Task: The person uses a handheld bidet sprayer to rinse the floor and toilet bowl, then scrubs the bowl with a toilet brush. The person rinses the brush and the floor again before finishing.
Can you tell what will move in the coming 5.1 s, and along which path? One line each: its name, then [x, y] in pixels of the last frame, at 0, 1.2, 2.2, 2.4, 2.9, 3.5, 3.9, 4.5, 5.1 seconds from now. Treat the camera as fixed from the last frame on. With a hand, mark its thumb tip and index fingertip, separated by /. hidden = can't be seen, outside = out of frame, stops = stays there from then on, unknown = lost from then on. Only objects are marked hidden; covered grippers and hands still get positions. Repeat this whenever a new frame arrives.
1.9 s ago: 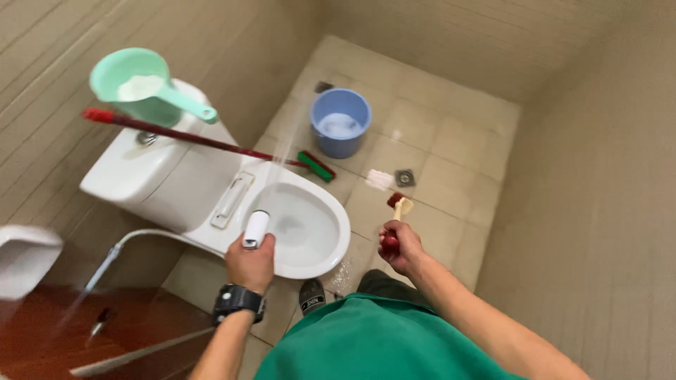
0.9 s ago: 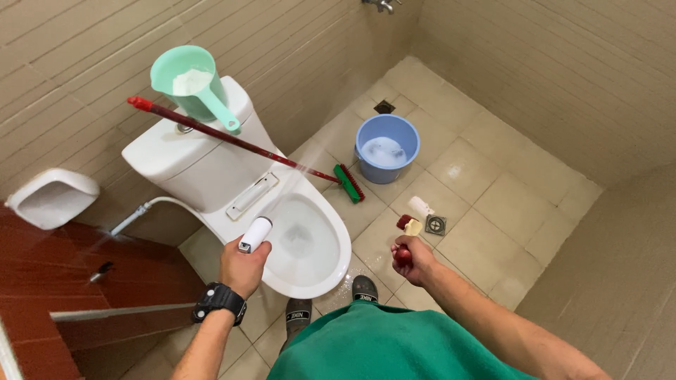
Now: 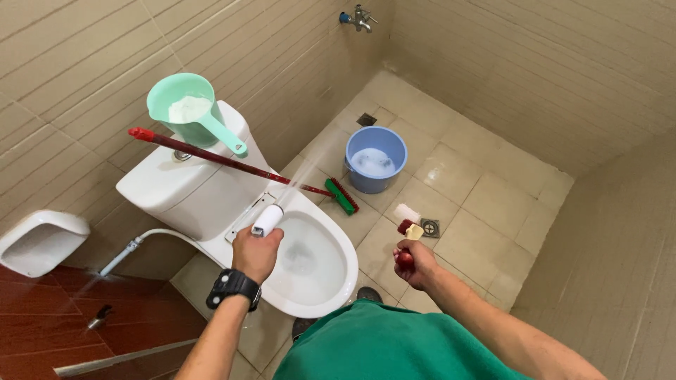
white handheld bidet sprayer: [266, 222] [290, 187] [290, 125] [298, 97] [321, 56] [339, 59] [399, 135] [426, 177] [412, 146]
red and cream toilet brush: [410, 241] [419, 246] [420, 247] [419, 248] [419, 249] [421, 248] [423, 248] [436, 259] [432, 258]
left hand: [278, 235]/[274, 240] [298, 199]/[297, 205] [299, 144]/[292, 146] [307, 117]/[296, 121] [329, 84]/[321, 87] [340, 92]/[339, 97] [400, 156]/[385, 153] [423, 189]/[412, 190] [408, 162]/[398, 164]
right hand: [397, 246]/[401, 247] [406, 249]/[411, 250] [406, 251]/[410, 252] [405, 251]/[410, 252] [406, 252]/[410, 252] [408, 250]/[413, 251] [409, 250]/[415, 251] [421, 259]/[425, 261] [418, 260]/[422, 262]

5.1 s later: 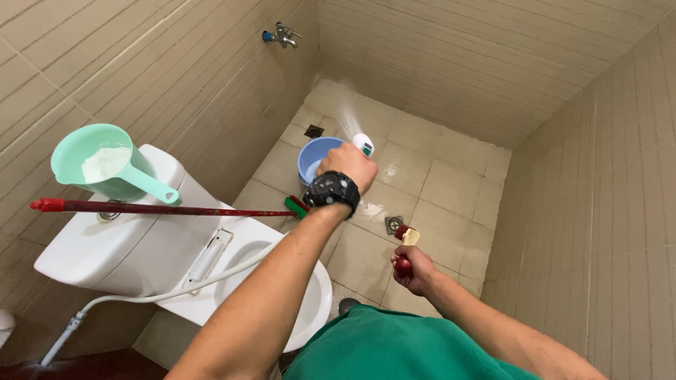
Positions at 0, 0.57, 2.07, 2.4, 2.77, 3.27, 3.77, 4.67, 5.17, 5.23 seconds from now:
white handheld bidet sprayer: [362, 146] [329, 109] [334, 258] [338, 239] [292, 222] [274, 282] [156, 371] [52, 377] [77, 359] [80, 360]
red and cream toilet brush: [407, 247] [408, 248] [411, 259] [425, 266] [419, 263] [382, 242] [350, 237] [268, 268] [237, 277] [235, 279]
left hand: [362, 162]/[354, 166] [327, 127]/[324, 131] [335, 275]/[329, 278] [342, 257]/[337, 258] [310, 239]/[302, 237] [293, 292]/[289, 295] [193, 366]/[166, 369] [82, 363]/[57, 372] [106, 359]/[79, 358] [107, 362]/[80, 361]
right hand: [395, 252]/[399, 253] [395, 252]/[399, 253] [399, 264]/[404, 264] [411, 270]/[416, 270] [406, 267]/[412, 269] [373, 251]/[377, 251] [343, 247]/[348, 244] [263, 285]/[266, 286] [238, 297]/[242, 300] [236, 297]/[241, 301]

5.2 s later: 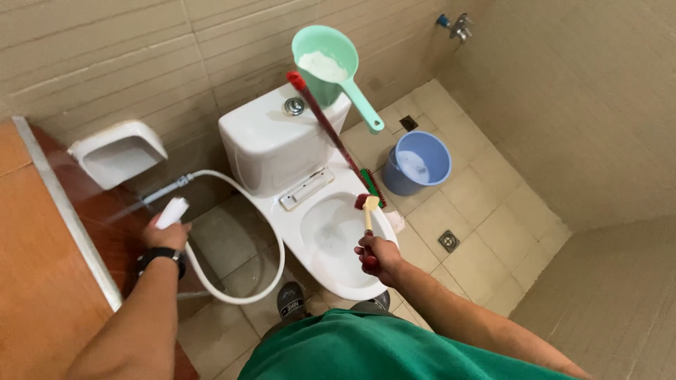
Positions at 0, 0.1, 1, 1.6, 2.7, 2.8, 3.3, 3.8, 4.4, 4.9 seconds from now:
white handheld bidet sprayer: [171, 214] [172, 217] [185, 226] [169, 208] [176, 236] [175, 233] [188, 240] [183, 237] [199, 248] [199, 248]
red and cream toilet brush: [369, 226] [371, 227] [374, 247] [374, 252] [391, 259] [390, 258] [384, 257] [398, 247] [435, 219] [456, 214]
mint green water dipper: [326, 64] [326, 64] [326, 64] [326, 64] [326, 64] [334, 77] [360, 155] stops
left hand: [193, 229]/[171, 215] [191, 232]/[170, 218] [200, 239]/[176, 228] [169, 219]/[162, 213] [163, 253]/[156, 238] [168, 245]/[163, 236] [184, 248]/[183, 238] [176, 258]/[165, 246] [202, 283]/[176, 284] [323, 320]/[296, 320]
right hand: [362, 243]/[364, 247] [364, 242]/[367, 248] [364, 260]/[368, 268] [364, 267]/[367, 271] [381, 275]/[385, 274] [380, 276]/[384, 279] [375, 273]/[376, 277] [395, 260]/[398, 261] [447, 231]/[451, 237] [463, 223]/[462, 226]

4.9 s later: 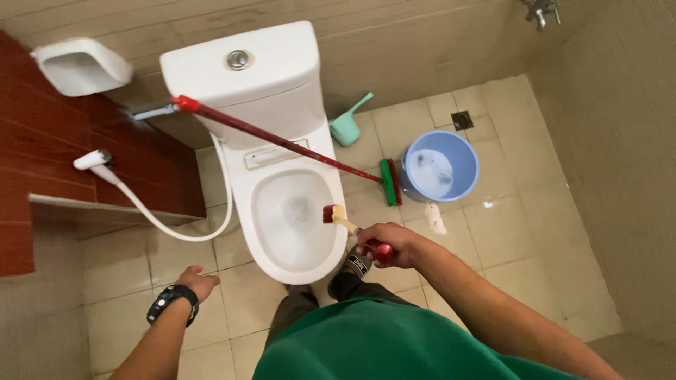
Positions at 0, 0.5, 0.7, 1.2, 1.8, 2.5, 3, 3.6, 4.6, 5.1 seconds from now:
red and cream toilet brush: [356, 230] [329, 232] [330, 236] [333, 256] [391, 345] outside outside outside outside outside
left hand: [219, 280]/[202, 269] [283, 257]/[276, 249] [284, 266]/[278, 257] [312, 258]/[306, 249] [383, 287]/[377, 289] outside outside outside outside outside
right hand: [355, 244]/[358, 247] [337, 258]/[341, 261] [337, 262]/[341, 264] [342, 289]/[345, 289] [362, 366]/[364, 367] outside outside outside outside outside

